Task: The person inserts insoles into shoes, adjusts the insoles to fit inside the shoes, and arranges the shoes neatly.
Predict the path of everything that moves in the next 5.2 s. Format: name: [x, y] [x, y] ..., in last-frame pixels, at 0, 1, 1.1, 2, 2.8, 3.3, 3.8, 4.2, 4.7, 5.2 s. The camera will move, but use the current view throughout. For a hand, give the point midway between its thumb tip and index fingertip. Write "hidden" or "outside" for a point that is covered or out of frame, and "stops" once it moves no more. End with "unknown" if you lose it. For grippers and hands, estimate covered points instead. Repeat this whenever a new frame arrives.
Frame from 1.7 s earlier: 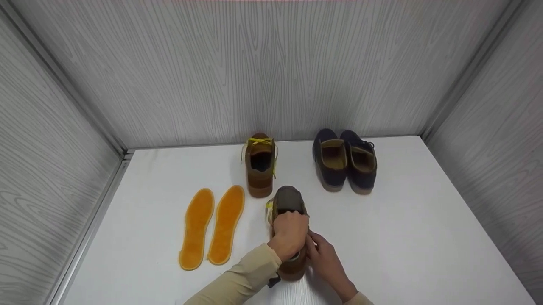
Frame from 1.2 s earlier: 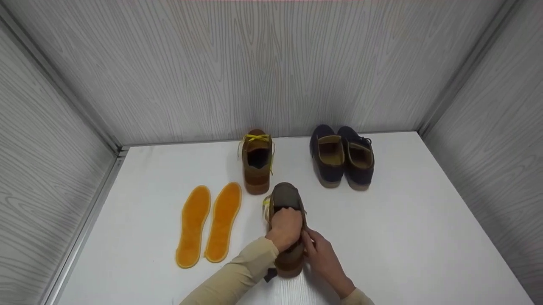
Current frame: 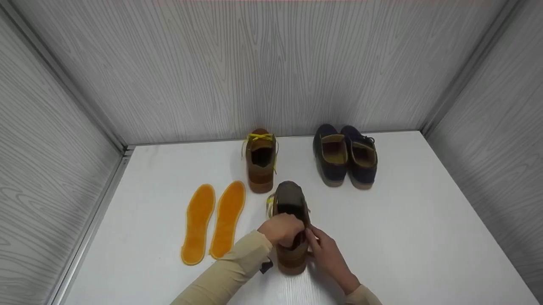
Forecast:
right hand: [302, 222] [303, 222] [303, 222] [303, 218] [294, 186] [293, 194] [291, 206] [292, 207] [291, 207] [300, 232]

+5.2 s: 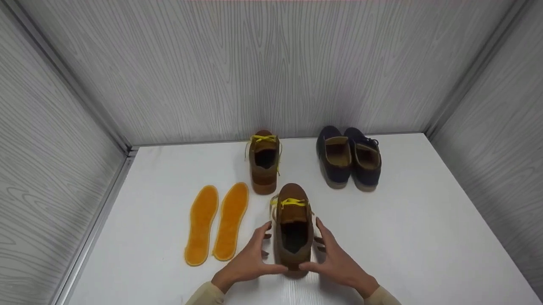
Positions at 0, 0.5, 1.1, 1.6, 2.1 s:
brown shoe with yellow laces: [294, 229] [294, 227] [295, 183] [293, 164] [292, 155]
left hand: [275, 234] [284, 235] [291, 195] [285, 176] [283, 168]
right hand: [304, 234] [296, 238] [298, 198] [296, 176] [295, 166]

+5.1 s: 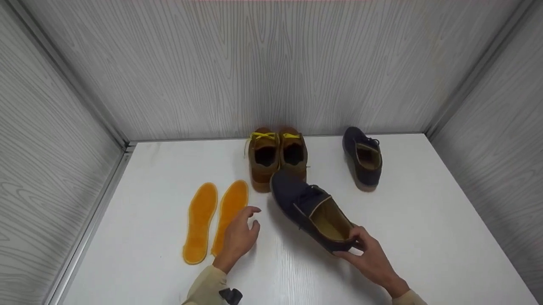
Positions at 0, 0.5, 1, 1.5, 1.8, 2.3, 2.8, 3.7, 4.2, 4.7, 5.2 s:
navy blue shoe: [314, 213] [295, 236] stops
left hand: [257, 211] [246, 219] [272, 213] [293, 219] [284, 214] [268, 205] [265, 211] [278, 238] [274, 236] [223, 214] [201, 216]
right hand: [337, 240] [325, 256] [321, 229] [309, 225] [310, 227] [312, 228] [308, 225] [308, 236] [303, 237] stops

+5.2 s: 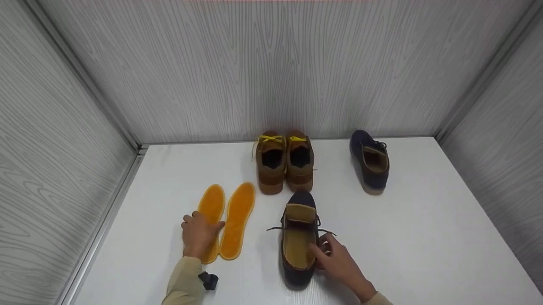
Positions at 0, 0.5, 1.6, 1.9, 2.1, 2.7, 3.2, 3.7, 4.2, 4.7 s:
orange insole: [209, 223] [208, 223] [271, 271] [279, 271] [285, 270] [298, 256] [305, 255] [303, 260] stops
left hand: [209, 216] [204, 218] [269, 264] [278, 262] [286, 265] [294, 242] [303, 225] [301, 230] [299, 246] [298, 252]

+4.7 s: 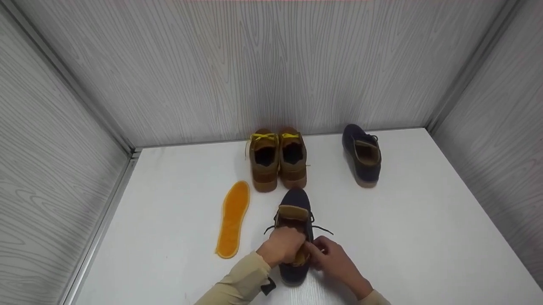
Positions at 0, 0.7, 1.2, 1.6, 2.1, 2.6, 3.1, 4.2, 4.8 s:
navy blue shoe: [294, 236] [294, 237] [293, 237] [292, 236] [292, 235] [292, 235] [293, 235] [324, 189] [326, 155]
orange insole: [300, 255] [293, 250] [293, 250] [293, 250] [293, 250] [293, 250] [293, 250] [326, 205] [329, 165]
left hand: [293, 247] [281, 213] [280, 224] [280, 222] [282, 222] [278, 221] [275, 246] [308, 201] [320, 172]
right hand: [306, 243] [297, 217] [298, 222] [301, 226] [299, 226] [299, 224] [306, 245] [336, 200] [340, 164]

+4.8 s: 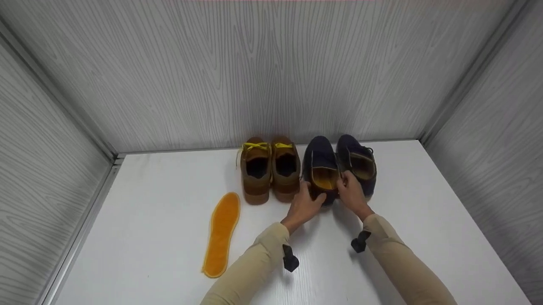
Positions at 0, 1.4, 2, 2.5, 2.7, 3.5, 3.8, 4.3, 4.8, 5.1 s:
navy blue shoe: [358, 164] [358, 168] [358, 166] [362, 172] [366, 173] [337, 216] [312, 240] [303, 251] stops
left hand: [314, 185] [314, 206] [300, 220] [283, 219] [275, 219] [251, 236] [249, 241] [248, 244] [275, 258] [290, 265]
right hand: [335, 176] [357, 172] [355, 176] [362, 183] [367, 187] [357, 247] [336, 266] [324, 275] [324, 246] [319, 238]

